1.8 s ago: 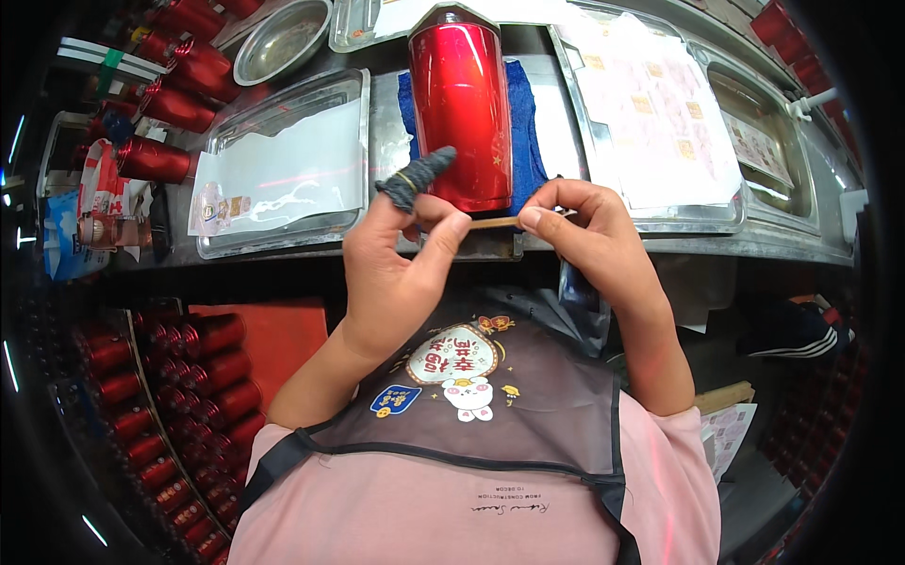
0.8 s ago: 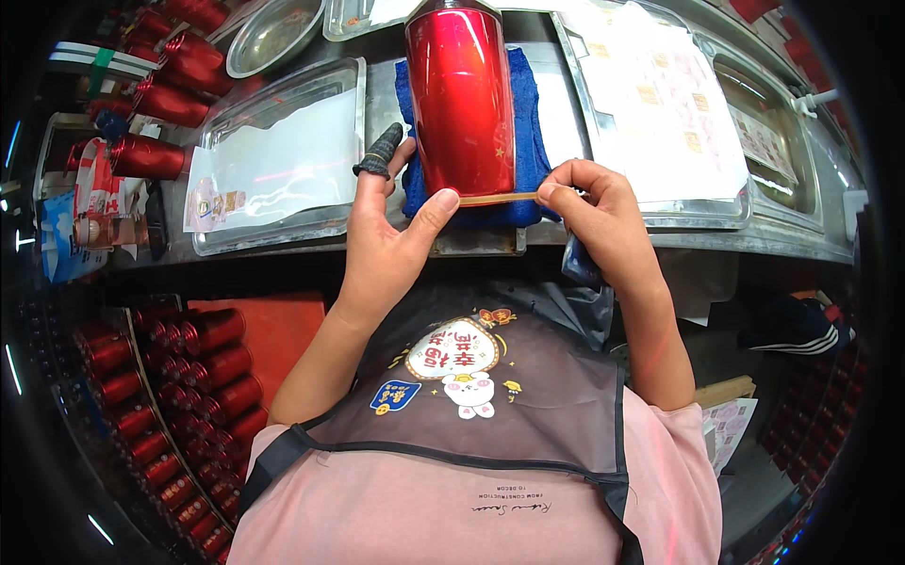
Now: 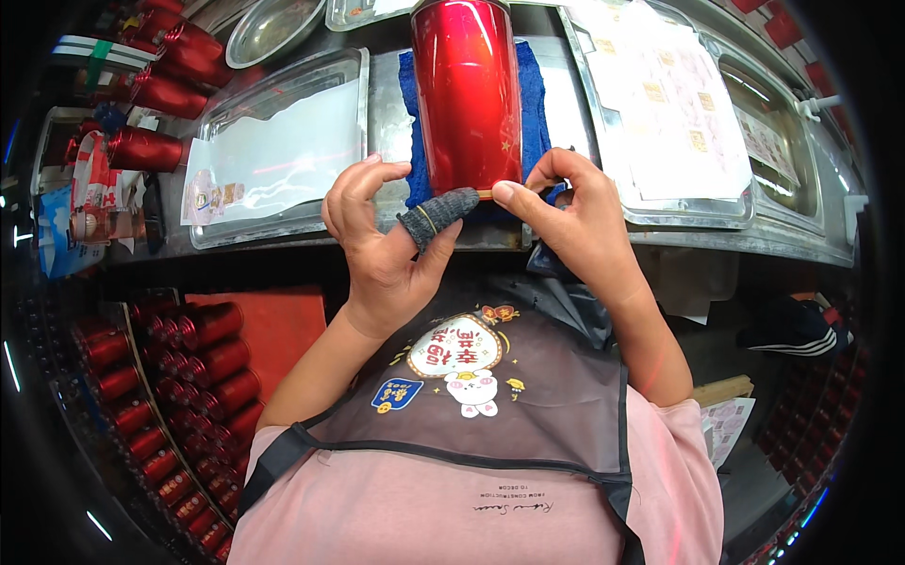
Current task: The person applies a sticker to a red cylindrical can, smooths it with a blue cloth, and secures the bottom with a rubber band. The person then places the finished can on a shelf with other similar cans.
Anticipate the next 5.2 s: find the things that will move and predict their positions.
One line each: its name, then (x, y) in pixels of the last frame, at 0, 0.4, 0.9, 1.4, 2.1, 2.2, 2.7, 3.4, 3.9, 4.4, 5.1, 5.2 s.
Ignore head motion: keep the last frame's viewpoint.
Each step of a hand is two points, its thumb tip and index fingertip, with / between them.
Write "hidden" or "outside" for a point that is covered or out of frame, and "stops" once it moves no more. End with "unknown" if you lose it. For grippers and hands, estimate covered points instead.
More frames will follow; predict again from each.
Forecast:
thin gold strip: (485, 195) (480, 192) (489, 193) (499, 193) (500, 189) (515, 189) (507, 191) (500, 192) (494, 193) (496, 189) (503, 194) (504, 195)
dark blue squeegee card: (544, 261) (556, 258) (571, 259) (576, 261) (570, 255) (573, 255) (574, 257) (571, 256) (562, 259) (556, 257) hidden hidden
left hand: (452, 223)/(443, 202) (438, 224)/(436, 202) (502, 205)/(498, 206) (456, 208)/(453, 201) (461, 208)/(455, 207) (478, 202)/(476, 206) (469, 204)/(466, 202) (487, 198)/(489, 197) (458, 203)/(459, 194) (472, 194)/(470, 186) (437, 204)/(447, 180) (440, 206)/(450, 186)
right hand: (503, 192)/(536, 197) (513, 186)/(535, 194) (535, 190)/(540, 193) (529, 194)/(535, 200) (522, 190)/(527, 196) (525, 190)/(529, 196) (528, 190)/(533, 199) (525, 187)/(532, 195) (515, 188)/(525, 196) (531, 184)/(535, 190) (479, 196)/(526, 164) (480, 195)/(525, 163)

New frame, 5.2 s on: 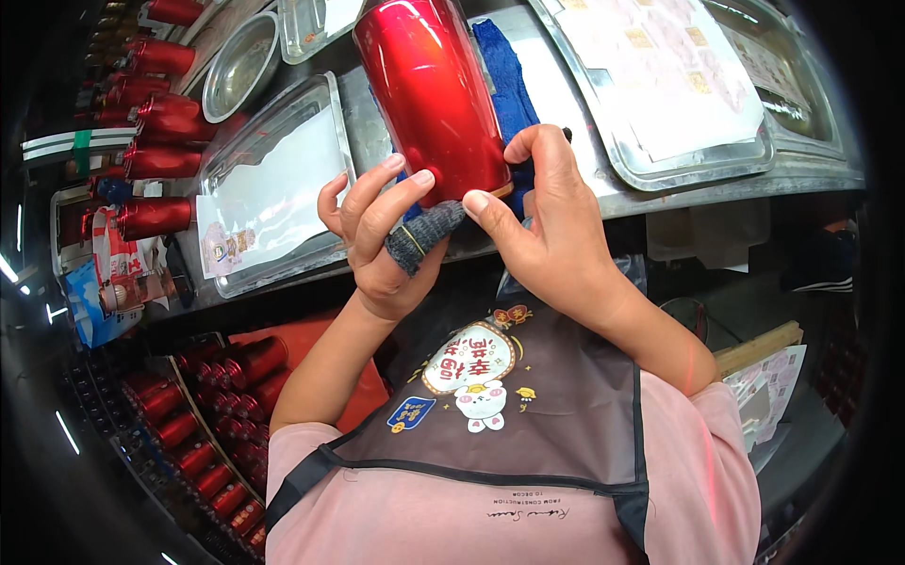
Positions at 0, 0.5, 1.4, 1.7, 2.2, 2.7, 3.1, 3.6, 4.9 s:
thin gold strip: (499, 194) (493, 191) (502, 191) (487, 195) (462, 203) (473, 209) (483, 214) (478, 221) (483, 223)
dark blue squeegee card: hidden hidden hidden (548, 270) (609, 172) (645, 102) (662, 63) (600, 6) outside
left hand: (439, 217)/(439, 199) (442, 218)/(443, 208) (451, 222)/(449, 216) (485, 203)/(483, 205) (471, 194)/(400, 115) (490, 194)/(485, 112) (493, 218)/(474, 121) (488, 226)/(463, 129) (500, 226)/(477, 136)
right hand: (473, 201)/(515, 154) (481, 199)/(510, 154) (489, 190)/(511, 153) (542, 189)/(531, 164) (538, 214)/(517, 196) (492, 248)/(467, 232) (637, 14)/(635, 5) outside outside

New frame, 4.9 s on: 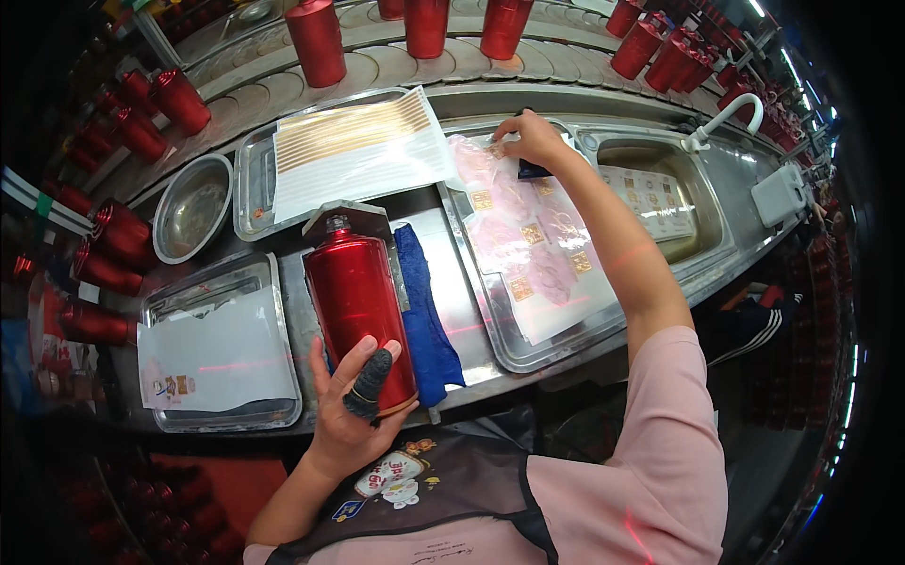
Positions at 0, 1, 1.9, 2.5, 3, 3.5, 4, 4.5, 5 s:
clear decal with gold square emblem: hidden (529, 158) (356, 340) (375, 316) (381, 319) stops
dark blue squeegee card: (533, 169) (554, 182) (438, 326) (450, 362) (469, 377) (456, 398) (454, 394) (468, 378) (450, 392)
left hand: (408, 404)/(393, 353) (410, 405)/(373, 348) (399, 406)/(327, 315) (365, 357)/(327, 299) (371, 364)/(326, 302) (368, 364)/(324, 302) unknown
right hand: (504, 150)/(498, 138) (518, 124)/(519, 111) (353, 287)/(351, 271) (405, 308)/(385, 240) (414, 333)/(412, 247) (411, 357)/(388, 291) (408, 349)/(381, 284) (409, 320)/(423, 239) (405, 336)/(400, 265)

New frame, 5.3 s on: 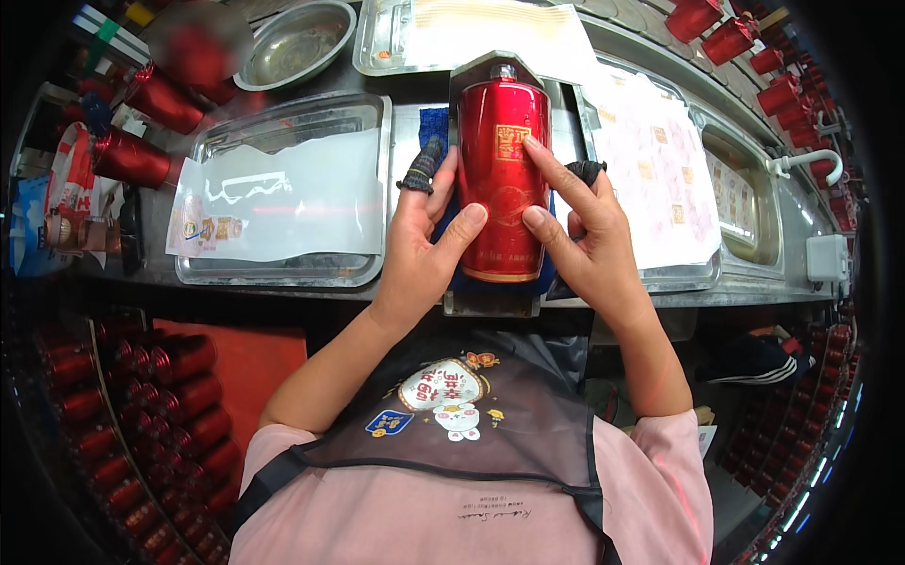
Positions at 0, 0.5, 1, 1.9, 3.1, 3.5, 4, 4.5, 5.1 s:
thin gold strip: (501, 277) (501, 274) (501, 275) (521, 275) (524, 276) (502, 274) stops
dark blue squeegee card: (559, 287) (568, 283) (569, 284) (615, 208) (539, 103) (527, 171) (546, 238) (566, 228) (577, 236)
left hand: (480, 206)/(449, 151) (481, 204)/(451, 149) (484, 205)/(452, 149) (512, 263)/(450, 165) (511, 260)/(453, 166) (458, 253)/(431, 173) (506, 243)/(455, 165) (492, 242)/(447, 163) (512, 275)/(464, 169)
right hand: (529, 218)/(535, 147) (534, 215)/(532, 151) (534, 215)/(530, 147) (617, 200)/(620, 148) (538, 100)/(532, 81) (540, 209)/(547, 195) (550, 216)/(567, 209) (570, 202)/(580, 205) (562, 227)/(581, 220)

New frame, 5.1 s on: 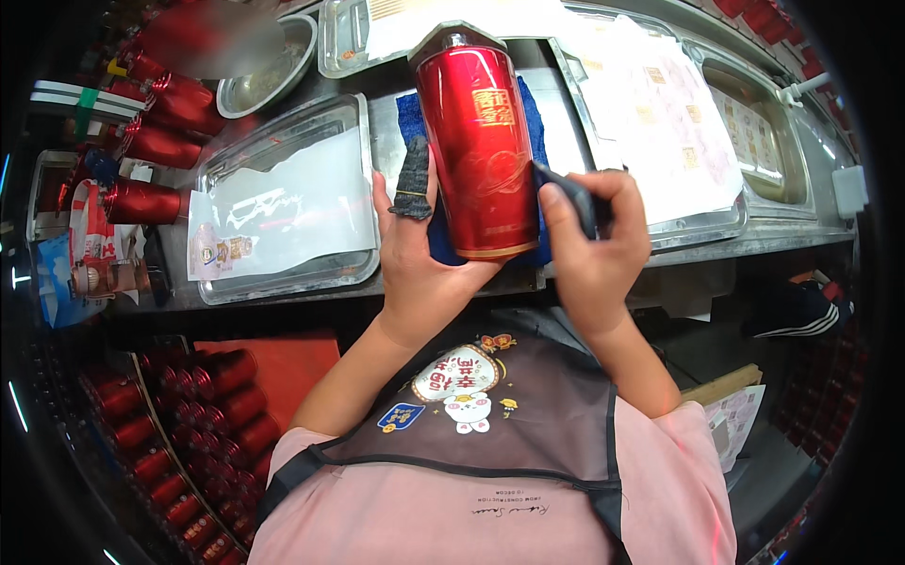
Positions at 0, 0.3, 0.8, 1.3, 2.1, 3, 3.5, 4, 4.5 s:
dark blue squeegee card: (568, 198) (548, 231) (488, 249) (507, 251) (558, 176) stops
left hand: (511, 250)/(436, 150) (514, 242)/(478, 162) (509, 236)/(446, 165) (514, 239)/(437, 164) (462, 179)/(432, 143) (469, 187)/(398, 131) (467, 189)/(399, 128) (470, 182)/(397, 120) (473, 185)/(403, 126)
right hand: (550, 191)/(571, 180) (522, 227)/(544, 208) (490, 231)/(480, 213) (507, 253)/(483, 241) (546, 166)/(560, 141) (539, 167)/(558, 142) unknown

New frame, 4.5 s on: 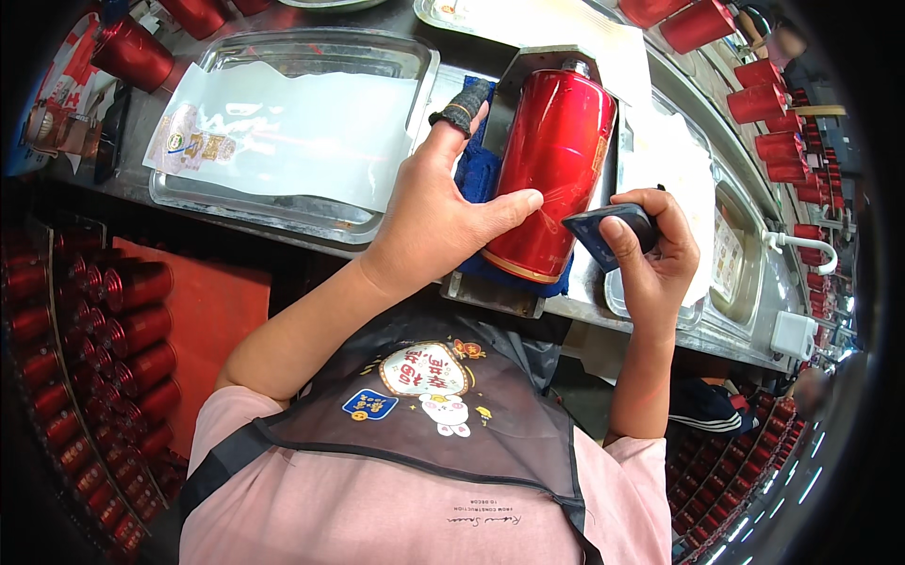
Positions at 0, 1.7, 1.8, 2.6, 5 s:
red cylindrical bottle: (552, 174) (551, 172) (551, 171) (550, 169) (532, 168)
thin gold strip: (519, 270) (524, 270) (524, 269) (538, 274) (481, 263)
clear decal with gold square emblem: (575, 189) (573, 192) (573, 193) (573, 186) (527, 178)
dark blue squeegee card: (605, 233) (614, 173) (611, 177) (612, 260) (544, 279)
left hand: (534, 201)/(483, 108) (535, 202)/(498, 124) (535, 201)/(497, 122) (526, 249)/(531, 189) (516, 287)/(513, 177)
right hand: (601, 217)/(618, 203) (595, 163)/(613, 142) (595, 172)/(612, 151) (583, 268)/(610, 251) (558, 254)/(576, 247)

